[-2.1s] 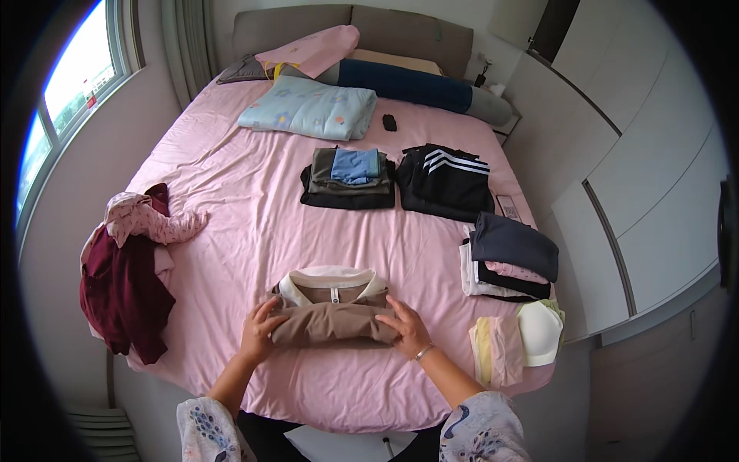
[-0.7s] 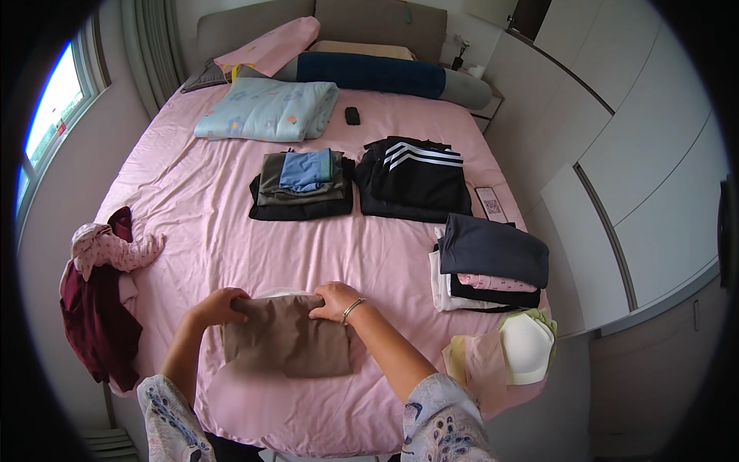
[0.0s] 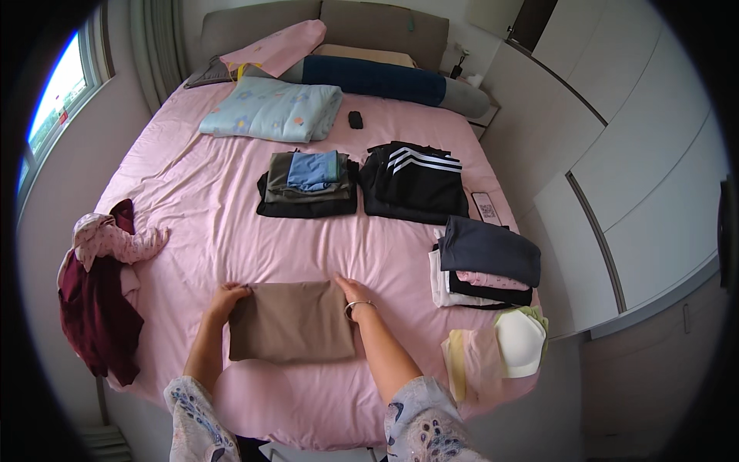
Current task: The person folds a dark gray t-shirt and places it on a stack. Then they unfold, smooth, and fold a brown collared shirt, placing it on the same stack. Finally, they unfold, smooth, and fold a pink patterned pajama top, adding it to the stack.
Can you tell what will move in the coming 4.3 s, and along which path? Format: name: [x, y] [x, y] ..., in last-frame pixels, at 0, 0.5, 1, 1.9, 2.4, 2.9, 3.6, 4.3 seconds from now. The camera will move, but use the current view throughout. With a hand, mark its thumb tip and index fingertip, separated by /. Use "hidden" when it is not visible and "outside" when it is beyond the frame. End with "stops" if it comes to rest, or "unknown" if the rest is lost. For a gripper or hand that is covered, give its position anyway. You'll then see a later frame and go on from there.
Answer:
brown collared shirt: [291, 322] [295, 318] [299, 359] [304, 364] [302, 379] [332, 427] [331, 378] [449, 327]
left hand: [248, 290]/[249, 290] [237, 333]/[247, 331] [252, 387]/[257, 382] [247, 361]/[253, 360] [251, 377]/[253, 370] [268, 420]/[270, 410] [272, 399]/[276, 393] [389, 336]/[386, 323]
right hand: [338, 278]/[338, 283] [362, 313]/[350, 325] [362, 371]/[368, 363] [366, 346]/[360, 351] [350, 360]/[352, 352] [393, 409]/[393, 401] [395, 372]/[389, 372] [497, 329]/[502, 333]

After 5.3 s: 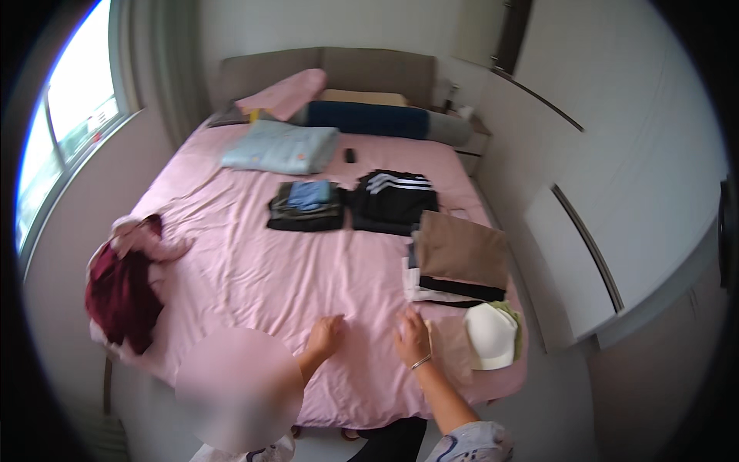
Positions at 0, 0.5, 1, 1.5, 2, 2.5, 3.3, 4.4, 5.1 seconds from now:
pink patterned pajama top: [144, 239] [144, 239] [144, 239] [144, 239] [141, 241] [180, 260] [259, 338] [256, 386] [280, 381]
left hand: [342, 329]/[341, 315] [240, 370]/[224, 355] [244, 370]/[228, 355] [224, 350]/[221, 348] [133, 236]/[121, 230] [192, 288]/[192, 283] [232, 374]/[223, 366] [223, 444]/[231, 430] [244, 407]/[237, 398]
right hand: [399, 330]/[406, 313] [362, 374]/[376, 358] [365, 377]/[378, 363] [368, 375]/[381, 362] [368, 376]/[380, 363] [365, 375]/[378, 362] [295, 363]/[321, 354] [309, 395]/[305, 393] [356, 388]/[358, 394]

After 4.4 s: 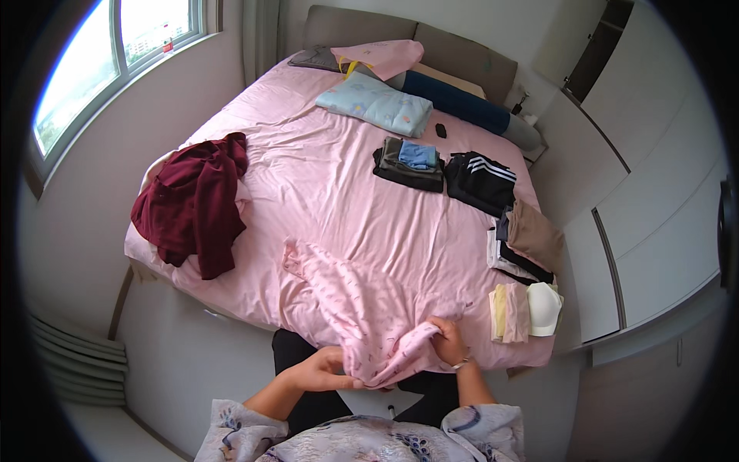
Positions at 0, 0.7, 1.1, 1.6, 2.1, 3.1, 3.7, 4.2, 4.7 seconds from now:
pink patterned pajama top: [367, 319] [364, 320] [367, 312] [426, 330] [431, 337] [428, 382] [370, 264] [360, 263] [376, 266]
left hand: [358, 378]/[369, 361] [337, 343]/[333, 332] [324, 314]/[324, 304] [308, 281]/[317, 261] [315, 278]/[328, 271] [264, 365]/[263, 349] [326, 233]/[323, 216] [389, 349]/[382, 330] [440, 325]/[441, 319]
right hand: [427, 328]/[423, 327] [442, 331]/[439, 338] [438, 329]/[437, 334] [581, 285]/[569, 288] [599, 278]/[584, 278] [586, 339]/[575, 340] [442, 250]/[450, 237] [445, 338]/[454, 330] [483, 261]/[494, 252]

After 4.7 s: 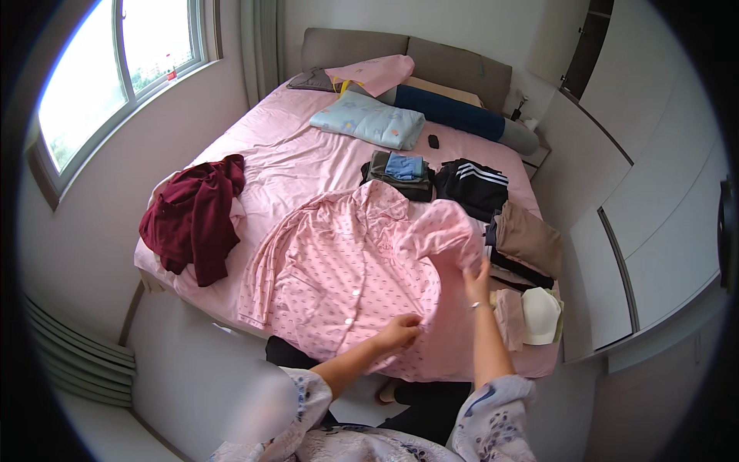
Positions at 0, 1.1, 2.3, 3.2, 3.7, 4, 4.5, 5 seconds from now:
pink patterned pajama top: [360, 277] [362, 285] [368, 297] [357, 289] [356, 285] [357, 278] [353, 280] [366, 282]
left hand: [420, 334]/[423, 328] [284, 304]/[282, 296] [262, 346]/[267, 344] [261, 305]/[249, 295] [207, 243]/[207, 240] [287, 214]/[281, 205] [273, 215]/[268, 211] [330, 279]/[320, 260]
right hand: [469, 268]/[481, 258] [456, 348]/[451, 348] [476, 366]/[473, 367] [420, 315]/[432, 302] [414, 316]/[428, 303] [415, 317]/[429, 304] [413, 317]/[428, 304] [427, 309]/[444, 298]

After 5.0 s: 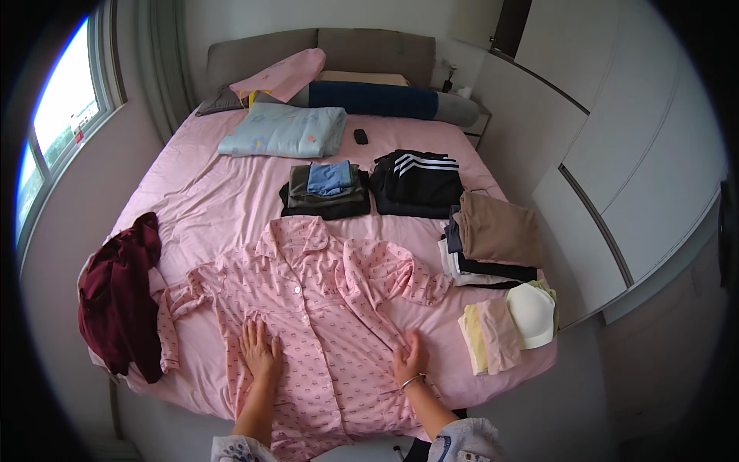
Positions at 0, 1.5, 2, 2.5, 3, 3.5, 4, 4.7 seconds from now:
left hand: [275, 341]/[258, 323] [278, 344]/[262, 325] [283, 347]/[263, 328] [258, 388]/[234, 372] [238, 400]/[240, 401] [259, 440]/[259, 433] [233, 444]/[232, 441] [240, 453]/[233, 448]
right hand: [398, 345]/[414, 328] [384, 235]/[385, 228] [374, 260]/[371, 239] [439, 351]/[447, 343] [443, 364]/[444, 364] [440, 400]/[442, 400] [454, 402]/[451, 396] [454, 409]/[460, 403]

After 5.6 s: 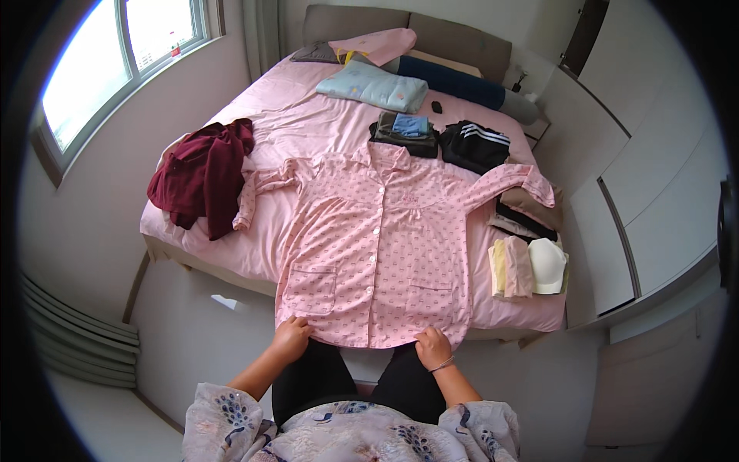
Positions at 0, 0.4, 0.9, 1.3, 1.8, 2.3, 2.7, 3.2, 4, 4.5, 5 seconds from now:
left hand: [306, 337]/[309, 334] [302, 340]/[302, 340] [320, 327]/[319, 321] [351, 239]/[349, 222] [380, 210]/[380, 198] [374, 195]/[368, 189] [375, 185]/[370, 175] [380, 194]/[383, 182] [373, 185]/[368, 175] [359, 154]/[356, 151] [349, 155]/[353, 147]
right hand: [420, 343]/[418, 340] [421, 356]/[421, 354] [433, 308]/[436, 307] [436, 256]/[445, 241] [415, 205]/[413, 201] [392, 183]/[390, 182] [396, 187]/[398, 186] [394, 189]/[411, 175] [411, 189]/[415, 185] [419, 167]/[420, 166] [427, 168]/[428, 165]

